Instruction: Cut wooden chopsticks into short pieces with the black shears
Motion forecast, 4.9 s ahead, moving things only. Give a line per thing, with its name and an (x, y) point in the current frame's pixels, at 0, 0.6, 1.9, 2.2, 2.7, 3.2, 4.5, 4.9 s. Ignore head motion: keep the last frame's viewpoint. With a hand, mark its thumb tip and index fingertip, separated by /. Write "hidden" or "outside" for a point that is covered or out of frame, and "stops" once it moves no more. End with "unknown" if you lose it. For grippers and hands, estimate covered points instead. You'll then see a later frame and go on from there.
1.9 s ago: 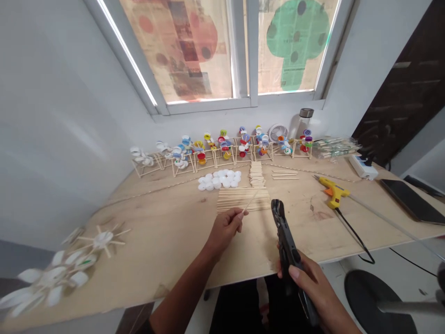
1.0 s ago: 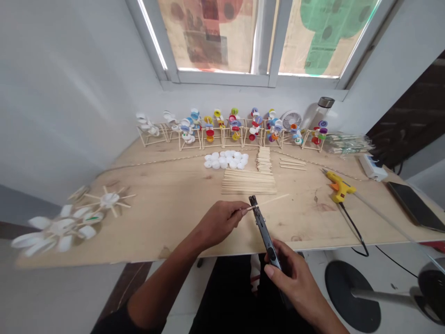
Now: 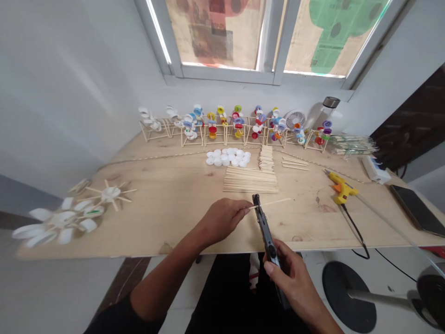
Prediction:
black shears: (268, 242) (268, 243) (265, 253) (266, 255) (269, 255) (267, 254) (264, 256) (263, 256)
wooden chopstick: (259, 206) (258, 208) (254, 217) (255, 219) (258, 218) (255, 218) stops
left hand: (249, 209)/(256, 211) (251, 212)/(255, 214) (216, 217)/(219, 208) (215, 223)/(220, 216) (219, 226)/(223, 220) (213, 227)/(218, 220) (252, 225)/(251, 229) (251, 225)/(250, 230)
right hand: (264, 262)/(261, 246) (265, 261)/(261, 246) (258, 272)/(257, 263) (259, 274)/(258, 263) (262, 272)/(260, 258) (259, 272)/(258, 258) (257, 281)/(257, 269) (258, 282)/(257, 270)

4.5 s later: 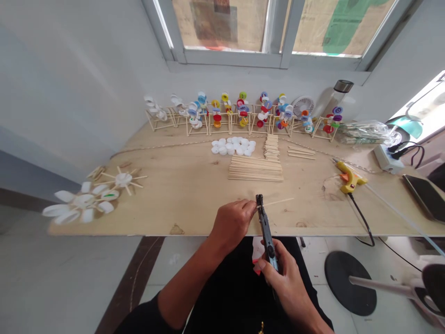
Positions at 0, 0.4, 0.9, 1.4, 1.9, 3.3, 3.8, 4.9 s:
black shears: (268, 238) (267, 238) (267, 240) (266, 237) (264, 237) (267, 241) (264, 247) (263, 249)
wooden chopstick: (259, 206) (258, 206) (259, 209) (259, 210) (257, 209) (262, 215) (258, 221) (258, 223)
left hand: (256, 209)/(255, 214) (256, 210)/(254, 214) (254, 213)/(254, 217) (252, 214)/(253, 219) (250, 214)/(251, 218) (248, 220)/(250, 218) (250, 227)/(250, 229) (249, 226)/(248, 232)
right hand: (261, 260)/(260, 250) (261, 261)/(260, 251) (259, 263)/(260, 257) (262, 262)/(260, 259) (259, 257)/(259, 260) (262, 267)/(261, 264) (262, 272)/(260, 265) (262, 271)/(259, 265)

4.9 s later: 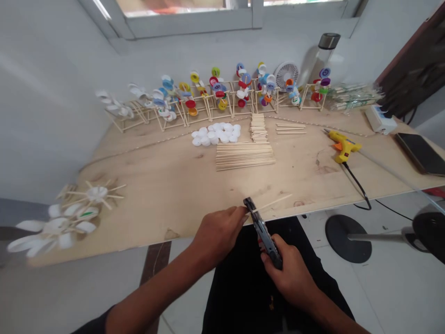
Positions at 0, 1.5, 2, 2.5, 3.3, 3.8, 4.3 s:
left hand: (245, 217)/(245, 222) (248, 215)/(249, 209) (251, 221)/(252, 228) (252, 221)/(255, 238) (249, 218)/(253, 226) (250, 216)/(252, 230) (246, 215)/(249, 218)
right hand: (265, 256)/(262, 250) (263, 246)/(260, 243) (269, 253)/(265, 246) (268, 256)/(265, 251) (265, 252)/(263, 247) (265, 251)/(263, 248) (262, 243)/(260, 245)

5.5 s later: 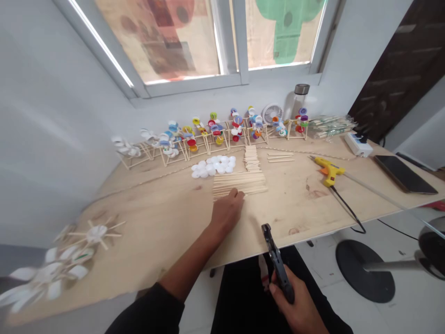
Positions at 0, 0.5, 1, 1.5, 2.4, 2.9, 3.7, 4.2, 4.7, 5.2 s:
black shears: (278, 263) (279, 260) (284, 257) (278, 239) (271, 237) (268, 241) (276, 243) (276, 245) (273, 248) (267, 252)
wooden chopstick: hidden hidden hidden (214, 222) (233, 241) (235, 241) (246, 246) (246, 247) (230, 244) (220, 248)
wooden chopstick: (243, 195) (246, 197) (238, 207) (214, 218) (224, 221) (230, 218) (236, 219) (238, 218) (226, 220) (222, 220)
left hand: (241, 201)/(242, 201) (236, 202)/(241, 202) (236, 215)/(240, 214) (215, 209)/(218, 209) (229, 221)/(232, 222) (235, 224)/(241, 225) (245, 231)/(251, 228) (248, 232)/(253, 235) (234, 227)/(237, 232) (228, 234)/(230, 243)
right hand: (271, 285)/(271, 288) (269, 281)/(270, 284) (270, 278)/(270, 279) (261, 261)/(264, 259) (251, 255)/(253, 250) (246, 259)/(251, 261) (253, 253)/(257, 252) (252, 255)/(255, 254) (256, 269)/(257, 262) (259, 284)/(255, 265)

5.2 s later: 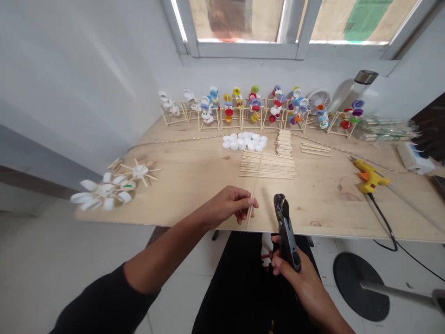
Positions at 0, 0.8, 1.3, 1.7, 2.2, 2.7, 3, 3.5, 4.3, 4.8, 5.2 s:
black shears: (286, 234) (282, 241) (281, 242) (280, 242) (280, 241) (281, 230) (277, 224) (273, 215) (267, 202) stops
wooden chopstick: (249, 214) (248, 235) (246, 233) (245, 233) (245, 229) hidden hidden hidden hidden hidden hidden
wooden chopstick: (254, 190) (267, 219) (266, 222) (265, 222) (265, 219) (272, 205) (270, 196) (268, 188) (260, 177) (260, 175) (259, 173)
left hand: (259, 204)/(258, 213) (261, 229)/(254, 240) (255, 228)/(255, 240) (259, 233)/(253, 239) (259, 228)/(250, 233) (256, 210)/(264, 207) (256, 204)/(261, 199) (254, 198)/(258, 192) (249, 183)/(254, 178) (248, 181)/(254, 173) (250, 178)/(254, 172)
right hand: (275, 258)/(272, 241) (276, 267)/(271, 254) (276, 265)/(272, 257) (274, 266)/(272, 262) (274, 261)/(277, 266) (275, 247)/(275, 249) (272, 240)/(273, 242) (268, 228)/(270, 234) (267, 214)/(270, 219) stops

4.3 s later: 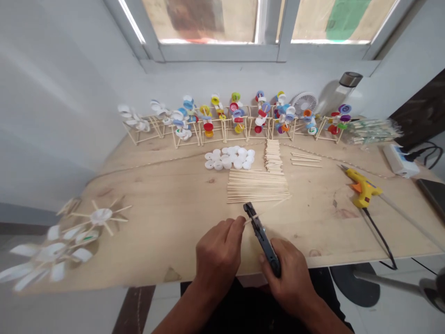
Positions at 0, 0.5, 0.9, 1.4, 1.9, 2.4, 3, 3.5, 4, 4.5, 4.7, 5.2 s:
black shears: (263, 240) (262, 240) (261, 235) (264, 235) (270, 243) (273, 250) (272, 256) (272, 259) (269, 250) (269, 252) stops
wooden chopstick: (252, 218) (251, 211) (251, 208) (252, 214) (258, 220) (263, 228) (267, 235) (266, 235) (259, 225) (258, 227) stops
left hand: (240, 229)/(245, 221) (239, 220)/(245, 211) (240, 216)/(245, 208) (241, 221)/(245, 214) (251, 228)/(254, 221) (252, 233)/(256, 224) (257, 244)/(260, 236) (255, 245)/(260, 238) (250, 231)/(255, 227) (251, 234)/(251, 233) (253, 236)/(252, 237) (253, 232)/(245, 250)
right hand: (263, 257)/(267, 262) (264, 255)/(266, 258) (264, 253)/(267, 257) (265, 256)/(263, 256) (272, 266)/(269, 265) (273, 278)/(264, 256) (269, 281)/(266, 251) (271, 284)/(264, 254) (267, 281)/(264, 244) stops

